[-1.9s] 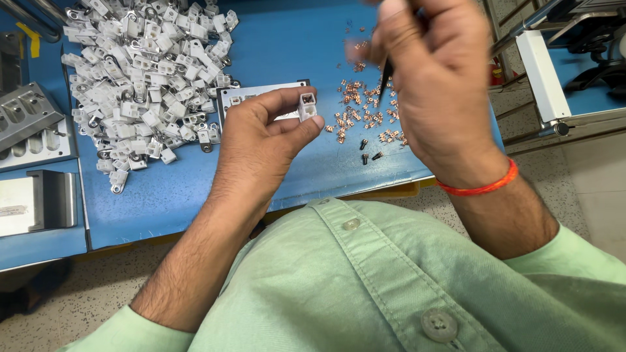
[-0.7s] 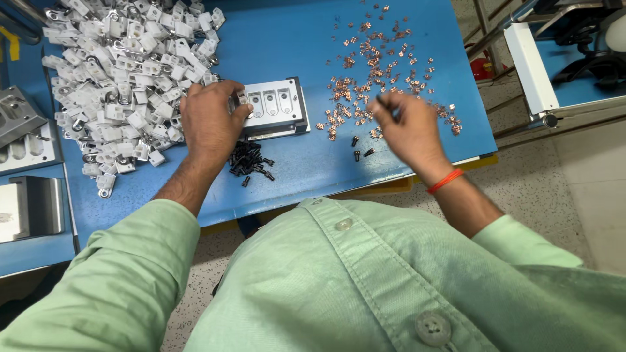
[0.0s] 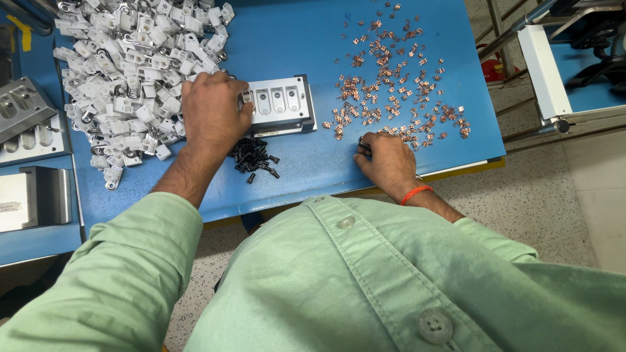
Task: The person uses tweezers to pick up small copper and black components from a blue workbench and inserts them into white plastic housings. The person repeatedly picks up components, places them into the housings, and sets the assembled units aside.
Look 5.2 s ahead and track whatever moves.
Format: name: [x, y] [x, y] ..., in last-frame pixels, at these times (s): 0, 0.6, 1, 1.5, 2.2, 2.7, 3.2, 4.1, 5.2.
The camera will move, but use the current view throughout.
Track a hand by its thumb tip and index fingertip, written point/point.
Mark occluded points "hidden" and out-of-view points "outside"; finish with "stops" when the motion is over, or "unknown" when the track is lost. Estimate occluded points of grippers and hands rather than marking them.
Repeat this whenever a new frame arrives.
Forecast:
black tweezers: [366, 146] [373, 140] [390, 104] [397, 89] [387, 61] [382, 38] [389, 58] [408, 140] [386, 116]
white plastic housing: hidden [182, 124] [191, 114] [317, 85] [316, 88] [320, 100] [331, 106] [266, 97] [264, 101]
small black pin with copper tip: [361, 152] [351, 145] [344, 84] [334, 55] [316, 77] [322, 96] hidden hidden hidden
small black pin with copper tip: [376, 153] [376, 153] [376, 153] [376, 153] [376, 153] [376, 153] [376, 153] [376, 153] [360, 115]
left hand: [251, 107]/[245, 85] [193, 130]/[179, 114] [212, 116]/[188, 98] [343, 96]/[328, 74] [335, 98]/[320, 81] [341, 110]/[327, 89] [349, 118]/[338, 92] [276, 105]/[255, 78] [206, 128]/[201, 116]
right hand: [358, 158]/[364, 150] [352, 147]/[355, 143] [346, 95]/[352, 78] [340, 72]/[353, 63] [340, 64]/[359, 28] [442, 18]/[435, 11] [382, 51]/[392, 48] [396, 140]/[395, 135] [360, 121]/[360, 117]

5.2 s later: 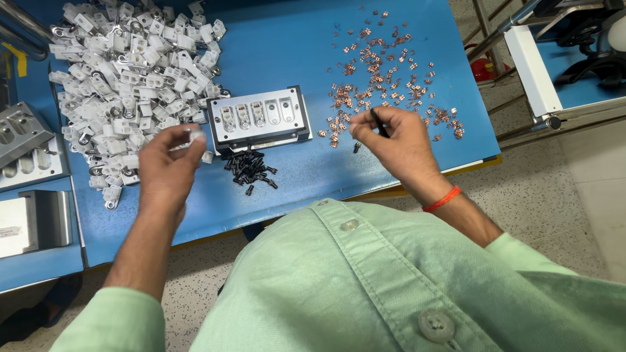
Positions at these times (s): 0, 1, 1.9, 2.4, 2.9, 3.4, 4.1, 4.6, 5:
black tweezers: [379, 124] [387, 89] [384, 38] [384, 50] [383, 55] [423, 55] [367, 140] [365, 141] [382, 118]
white plastic housing: [194, 139] [307, 93] [313, 109] [317, 109] [322, 108] [275, 96] [273, 112] stops
white plastic housing: hidden hidden hidden hidden hidden hidden hidden [188, 104] [200, 88]
small black pin with copper tip: [352, 124] [327, 77] [313, 101] [316, 101] [322, 99] hidden hidden hidden hidden
small black pin with copper tip: [356, 148] [356, 148] [356, 148] [356, 148] [356, 148] [356, 148] [356, 146] [356, 146] [354, 116]
left hand: [202, 145]/[196, 133] [315, 112]/[320, 73] [332, 126]/[330, 94] [333, 128]/[334, 91] [341, 123]/[339, 84] [287, 107]/[279, 84] [242, 109]/[221, 82] [197, 113]/[188, 98] [192, 87]/[181, 85]
right hand: [353, 130]/[353, 126] [326, 85]/[334, 66] [415, 12]/[403, 20] [374, 52]/[365, 49] [366, 56]/[360, 52] [425, 38]/[412, 31] [352, 151]/[363, 146] [355, 153]/[359, 146] [353, 121]/[352, 114]

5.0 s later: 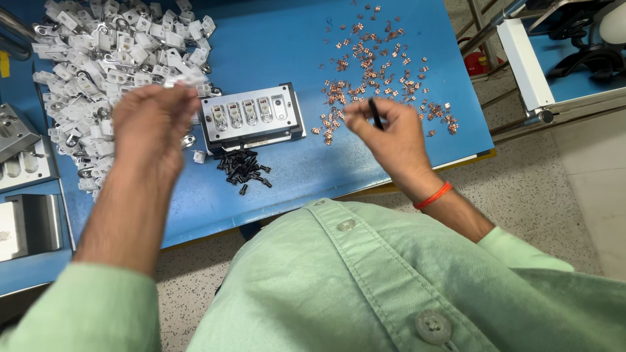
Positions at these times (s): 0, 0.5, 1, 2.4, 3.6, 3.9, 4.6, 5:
black tweezers: [376, 115] [350, 70] [351, 64] [328, 54] [420, 79] [402, 83] [328, 109] [313, 113]
white plastic housing: [235, 114] [235, 114] [235, 114] [235, 114] [235, 114] [237, 114] [38, 195] outside
white plastic housing: [250, 111] [250, 111] [250, 111] [250, 111] [250, 111] [251, 112] outside outside
white plastic housing: [265, 110] [265, 110] [265, 110] [265, 110] [265, 110] [266, 109] outside outside
white plastic housing: [190, 86] [268, 79] [283, 77] [294, 96] [281, 106] [281, 106] outside outside
five-slot metal tray: [250, 112] [250, 112] [250, 112] [250, 112] [250, 112] [255, 110] outside outside
small black pin with copper tip: [346, 113] [289, 61] [292, 63] hidden hidden hidden hidden hidden
left hand: [181, 86]/[170, 84] [274, 95]/[265, 43] [295, 99]/[280, 60] [305, 113]/[297, 80] [266, 129]/[266, 134] [243, 119]/[245, 117] outside outside
right hand: [346, 119]/[345, 111] [289, 67]/[298, 49] [288, 72]/[299, 52] [332, 42]/[337, 44] [424, 58]/[420, 56] [407, 63]/[402, 60] [327, 88]/[323, 80] [312, 92]/[307, 84]

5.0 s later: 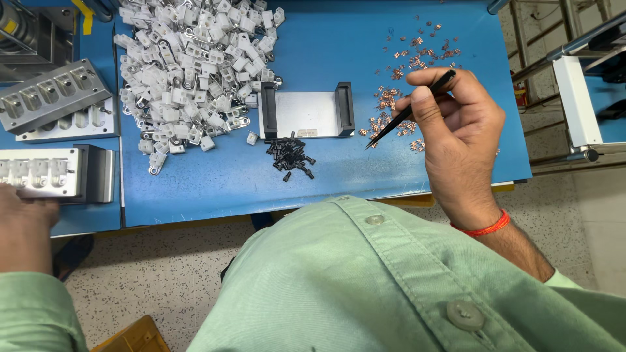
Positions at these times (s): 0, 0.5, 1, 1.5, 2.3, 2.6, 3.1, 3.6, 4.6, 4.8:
black tweezers: [411, 109] [424, 124] [502, 163] [511, 146] [439, 145] [434, 145] [445, 147] [428, 139] [433, 132] [429, 137]
five-slot metal tray: [29, 173] [55, 173] stops
five-slot metal tray: [51, 95] [71, 86] [150, 54] [322, 102] stops
small black pin: hidden hidden hidden hidden hidden hidden hidden [375, 137] [394, 127] [394, 127]
left hand: [50, 197]/[32, 201] [111, 104]/[83, 70] [142, 91]/[118, 30] [323, 132]/[326, 86] [318, 176]/[321, 157] [319, 170]/[324, 162] [326, 148]/[321, 145] [365, 133]/[368, 133] [385, 135]/[384, 130] [384, 133]/[383, 129]
right hand: [416, 88]/[411, 81] [432, 102]/[429, 94] [512, 142]/[506, 133] [497, 143]/[493, 128] [425, 154]/[429, 146] [423, 154]/[428, 150] [421, 149]/[422, 147] [404, 135]/[395, 123] [409, 129]/[402, 118] [407, 132]/[401, 119]

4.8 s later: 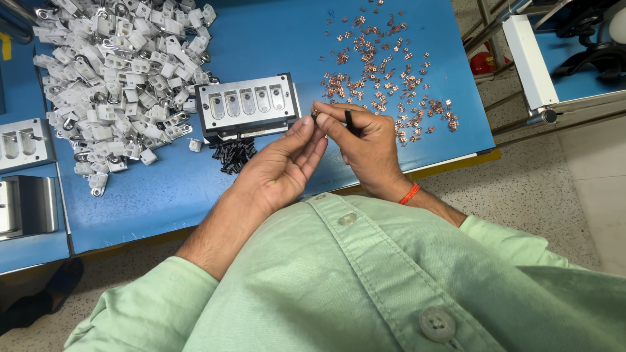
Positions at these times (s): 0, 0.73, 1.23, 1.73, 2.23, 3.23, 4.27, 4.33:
black tweezers: [349, 122] [354, 138] [358, 126] [371, 122] [373, 119] [353, 148] [371, 123] [371, 123]
small black pin: [315, 116] [319, 116] [324, 114] [328, 112] [327, 113] [338, 140] [347, 148] [347, 148]
left hand: [306, 124]/[311, 119] [312, 125]/[317, 117] [316, 125]/[314, 115] [324, 123]/[322, 111] [325, 124]/[323, 113] [328, 143]/[327, 139] [304, 141]/[304, 127] [307, 142]/[305, 126]
right hand: [324, 120]/[318, 107] [325, 125]/[322, 109] [331, 123]/[325, 106] [341, 109]/[335, 97] [339, 117]/[336, 96] [337, 151]/[336, 109] [350, 131]/[351, 119] [344, 131]/[345, 116]

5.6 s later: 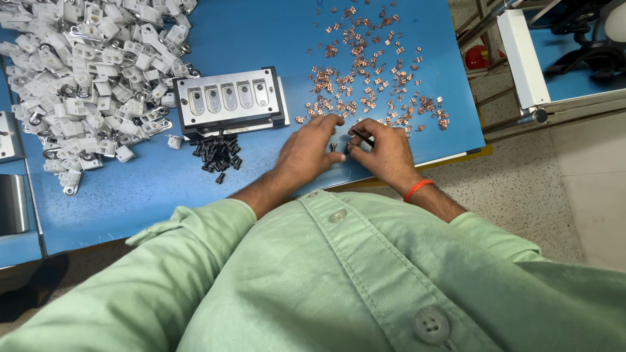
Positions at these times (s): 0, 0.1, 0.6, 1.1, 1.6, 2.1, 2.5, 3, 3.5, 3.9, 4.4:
black tweezers: [363, 138] [363, 138] [361, 119] [346, 118] [332, 120] [330, 128] [329, 153] [354, 111] [347, 108] [336, 110] [321, 120]
small black pin: hidden hidden hidden [254, 139] [290, 123] [298, 134] [315, 157] [313, 161] stops
small black pin: hidden hidden hidden hidden hidden hidden hidden hidden hidden [254, 129] [282, 123]
left hand: [341, 159]/[339, 125] [324, 152]/[323, 132] [240, 175]/[238, 155] [257, 144]/[257, 138] [281, 120]/[289, 125] [292, 130]/[301, 138] [236, 167]/[229, 151] [224, 166]/[232, 157] [228, 165]/[236, 153] [247, 129]/[250, 121] [272, 121]/[283, 126]
right hand: [349, 148]/[352, 131] [351, 148]/[355, 135] [353, 130]/[359, 124] [320, 127]/[322, 118] [301, 126]/[301, 114] [308, 140]/[307, 127] [320, 162]/[317, 153] [345, 121]/[348, 109] [341, 119]/[342, 110] [306, 121]/[307, 110] [286, 131]/[285, 116]

